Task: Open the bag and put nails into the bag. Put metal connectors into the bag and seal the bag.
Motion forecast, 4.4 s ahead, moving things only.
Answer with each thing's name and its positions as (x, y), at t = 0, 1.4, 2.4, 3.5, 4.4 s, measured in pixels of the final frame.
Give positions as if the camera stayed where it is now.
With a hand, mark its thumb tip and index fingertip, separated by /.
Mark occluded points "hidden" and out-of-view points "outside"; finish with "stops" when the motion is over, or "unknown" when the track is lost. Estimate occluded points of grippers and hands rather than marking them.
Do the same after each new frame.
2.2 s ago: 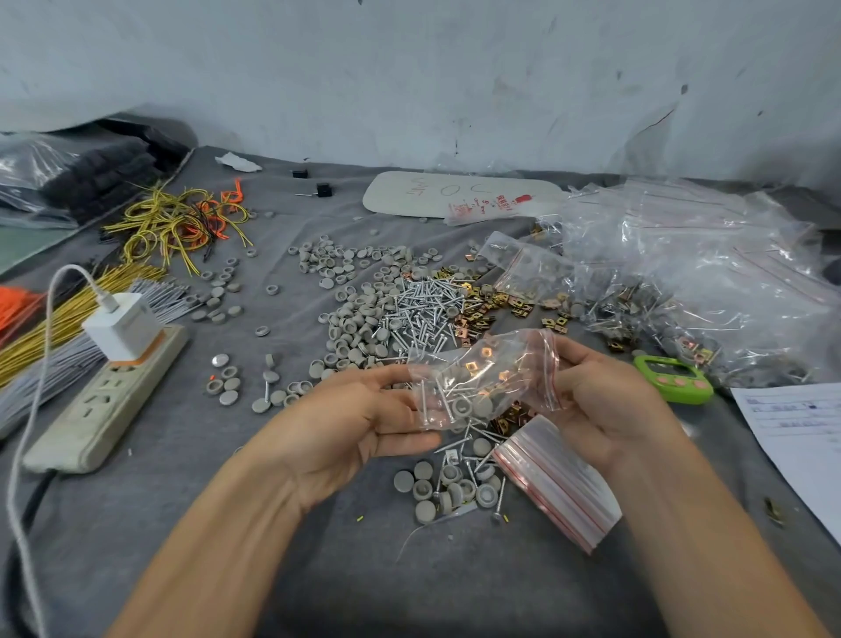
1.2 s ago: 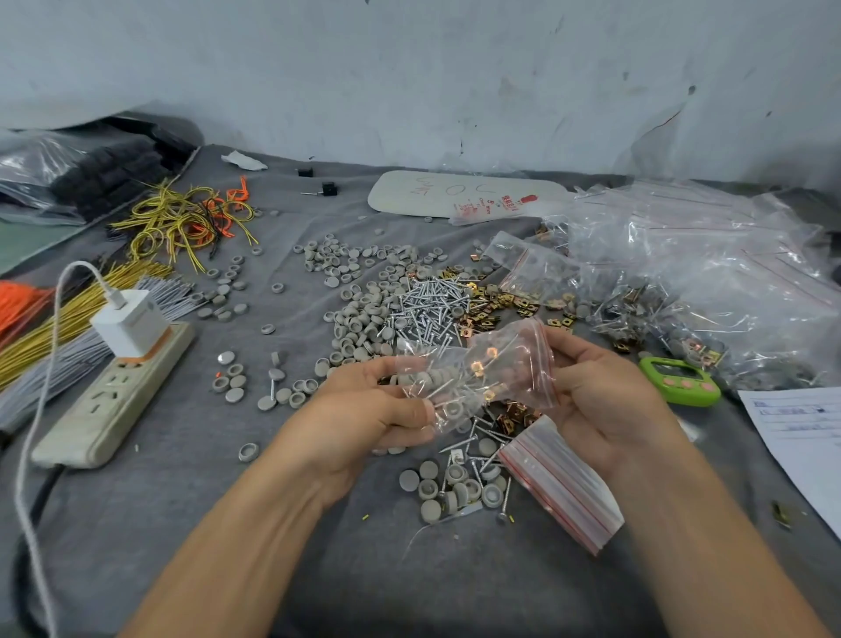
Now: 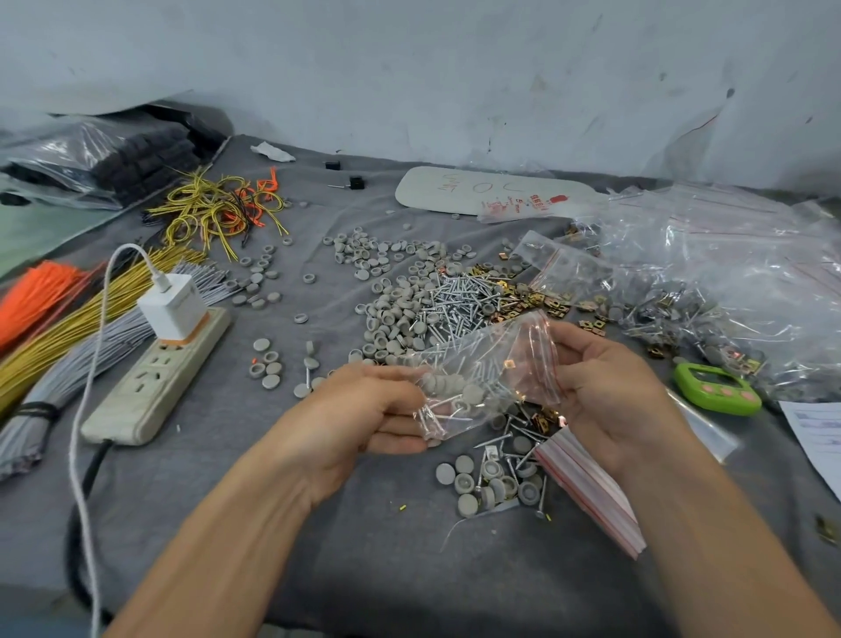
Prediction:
clear zip bag with hardware: (486, 375) (398, 320) (431, 378) (439, 364) (451, 349)
left hand: (421, 406)/(437, 382) (408, 355)/(393, 270) (478, 400)/(480, 333) (458, 397)/(454, 325) (466, 377)/(462, 319)
right hand: (535, 386)/(515, 331) (485, 396)/(471, 381) (471, 359)/(462, 360) (480, 369)/(480, 374) (553, 390)/(536, 381)

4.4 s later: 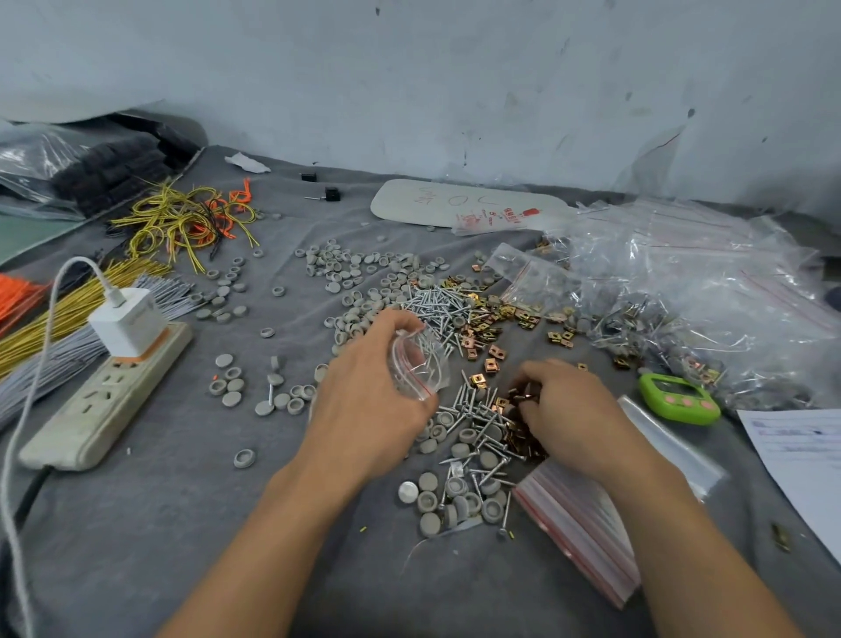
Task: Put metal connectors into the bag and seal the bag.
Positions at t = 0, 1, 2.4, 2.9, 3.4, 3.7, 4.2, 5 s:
clear zip bag with hardware: (415, 363) (431, 375) (407, 412) (427, 415) (437, 418) (440, 415) (437, 406) (440, 399)
brass metal connector: (516, 393) (539, 361) (482, 394) (474, 368) (482, 370) (478, 370) (497, 366) (483, 381)
left hand: (432, 392)/(426, 333) (450, 400)/(448, 330) (482, 394)/(505, 378) (461, 376)/(474, 355) (473, 371)/(486, 365) (473, 364)/(480, 367) (447, 350)/(456, 344) (468, 451)/(449, 329)
right hand: (522, 403)/(505, 393) (538, 365)/(514, 363) (485, 400)/(493, 392) (478, 382)/(475, 371) (477, 383)/(484, 369) (475, 374)/(479, 375) (490, 375)/(490, 380) (493, 379)/(477, 409)

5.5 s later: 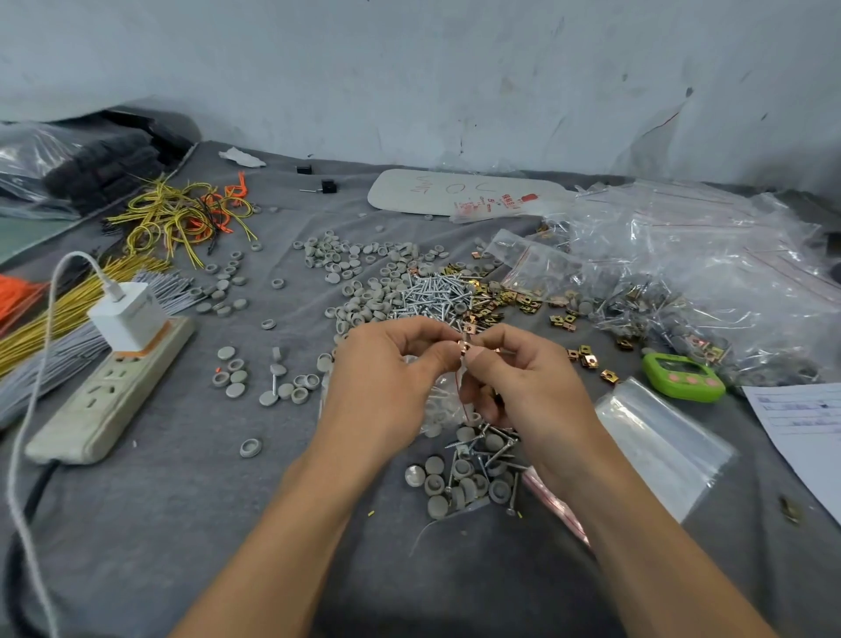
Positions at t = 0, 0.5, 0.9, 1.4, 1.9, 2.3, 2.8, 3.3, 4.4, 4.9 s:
clear zip bag with hardware: (431, 401) (440, 405) (441, 398) (445, 368) (435, 355) (435, 356) (439, 366) (444, 372) stops
brass metal connector: (464, 347) (469, 345) (484, 333) (483, 345) (464, 338) (482, 336) (530, 347) (500, 353) (476, 371) (441, 374)
left hand: (459, 344)/(465, 346) (459, 344)/(469, 345) (468, 347)/(463, 326) (469, 416)/(445, 296) (464, 399)/(447, 324) (461, 399)/(446, 332) (464, 408)/(452, 332) (468, 408)/(457, 335) (478, 406)/(461, 326) (467, 403)/(468, 344)
right hand: (461, 349)/(460, 364) (468, 345)/(464, 376) (487, 330)/(472, 358) (477, 337)/(469, 354) (471, 331)/(460, 328) (489, 349)/(468, 333) (514, 363)/(504, 345) (486, 371)/(498, 361) (474, 381)/(469, 360) (470, 356)/(463, 346)

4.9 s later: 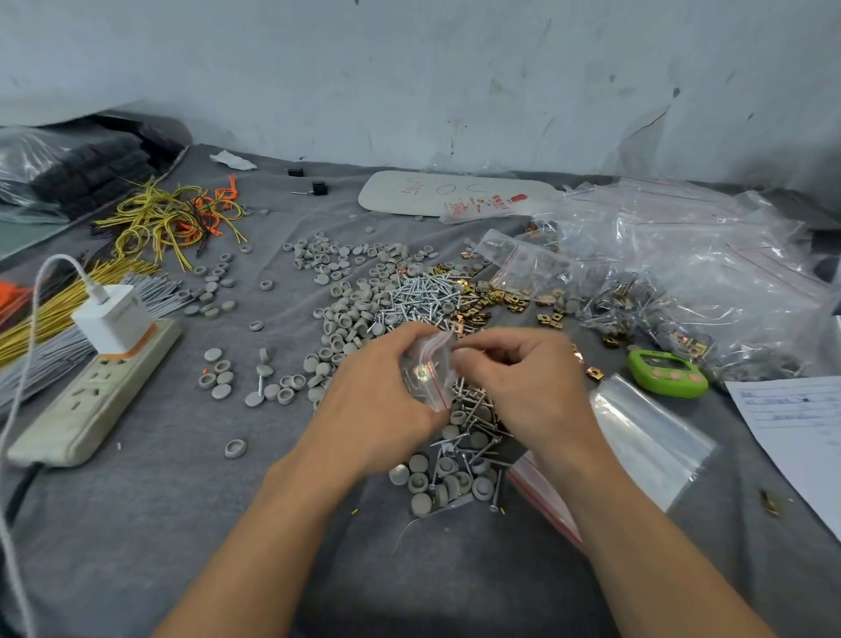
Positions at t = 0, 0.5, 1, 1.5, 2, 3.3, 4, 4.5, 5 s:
brass metal connector: hidden (514, 396) (502, 370) (446, 371) hidden hidden hidden hidden hidden
left hand: (451, 401)/(451, 342) (448, 390)/(441, 342) (456, 393)/(450, 350) (454, 404)/(453, 354) (461, 389)/(434, 344) (465, 397)/(445, 350) (470, 399)/(447, 349) (464, 396)/(444, 349) (463, 401)/(445, 352)
right hand: (453, 354)/(445, 344) (521, 394)/(505, 397) (505, 378)/(503, 375) (451, 380)/(454, 368) (508, 380)/(499, 375) (483, 379)/(479, 373) (505, 348)/(489, 340) (501, 418)/(487, 412) (484, 385)/(480, 384)

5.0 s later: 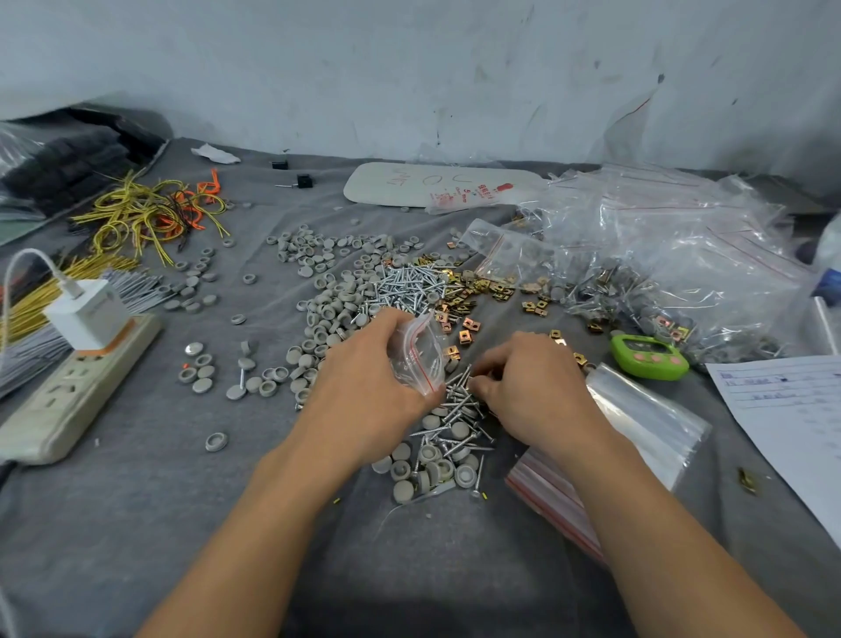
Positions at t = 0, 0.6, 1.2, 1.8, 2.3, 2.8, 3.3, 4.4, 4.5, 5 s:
clear zip bag with hardware: (417, 354) (419, 356) (419, 347) (407, 329) (373, 311) (370, 306) (367, 304) (416, 339) stops
brass metal connector: (476, 376) (482, 361) hidden hidden hidden hidden hidden hidden hidden hidden
bunch of brass connectors: (473, 287) (473, 287) (473, 287) (473, 287) (452, 285) (484, 337) (475, 332) (493, 371) stops
left hand: (445, 389)/(426, 340) (447, 387)/(428, 341) (447, 376)/(427, 332) (431, 343)/(412, 316) (399, 328)/(378, 299) (397, 322)/(374, 298) (387, 321)/(369, 295) (444, 345)/(419, 327) (447, 346)/(420, 327) (444, 351)/(424, 321)
right hand: (467, 372)/(464, 372) (479, 377)/(477, 360) (520, 325)/(532, 286) (503, 308)/(486, 291) (449, 284)/(449, 268) (485, 282)/(450, 270) (483, 302)/(432, 268) (541, 354)/(536, 358) (558, 363)/(533, 361) (516, 345)/(511, 329)

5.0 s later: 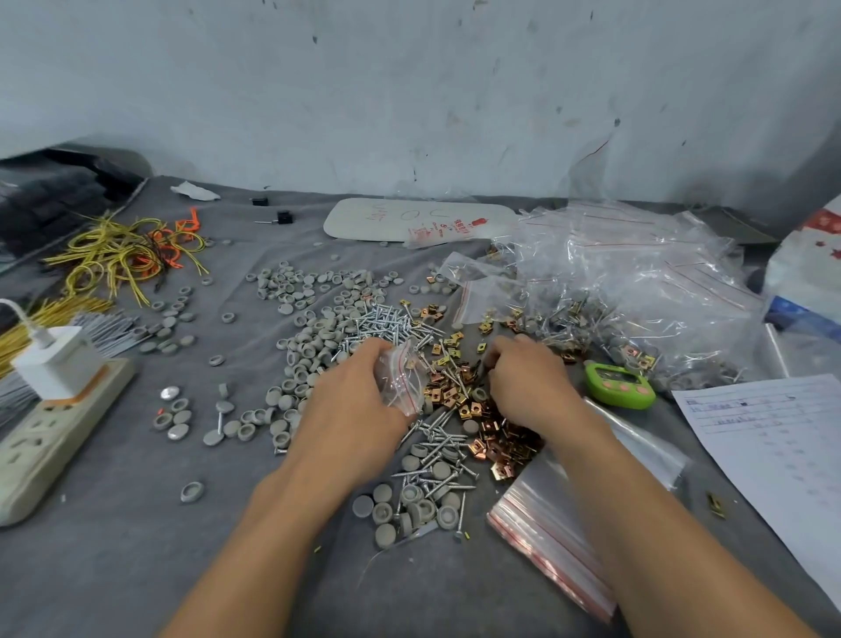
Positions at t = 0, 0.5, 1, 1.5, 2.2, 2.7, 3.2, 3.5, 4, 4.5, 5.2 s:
clear zip bag with hardware: (401, 378) (409, 383) (415, 387) (459, 384) (516, 423) (515, 423) (463, 415) (442, 431) (425, 430) (415, 440) (417, 444)
brass metal connector: (489, 358) (450, 377) (432, 397) hidden hidden hidden hidden hidden hidden hidden hidden
dark brass metal connector: (716, 505) (716, 505) (716, 505) (716, 505) (719, 479) (522, 411) hidden hidden hidden hidden hidden
left hand: (423, 388)/(403, 359) (424, 400)/(411, 357) (441, 402)/(431, 368) (477, 414)/(471, 369) (534, 458)/(527, 395) (535, 461)/(528, 393) (513, 456)/(487, 364) (452, 395)/(441, 369) (403, 360)/(395, 374) (430, 385)/(424, 385) (433, 385)/(429, 381)
right hand: (494, 377)/(489, 361) (459, 372)/(443, 373) (430, 376)/(419, 358) (660, 423)/(626, 412) (728, 474)/(711, 486) (518, 398)/(507, 410) (495, 392)/(478, 399) (503, 408)/(489, 388) (474, 379)/(481, 395) (449, 374)/(448, 388) (425, 381)/(421, 374)

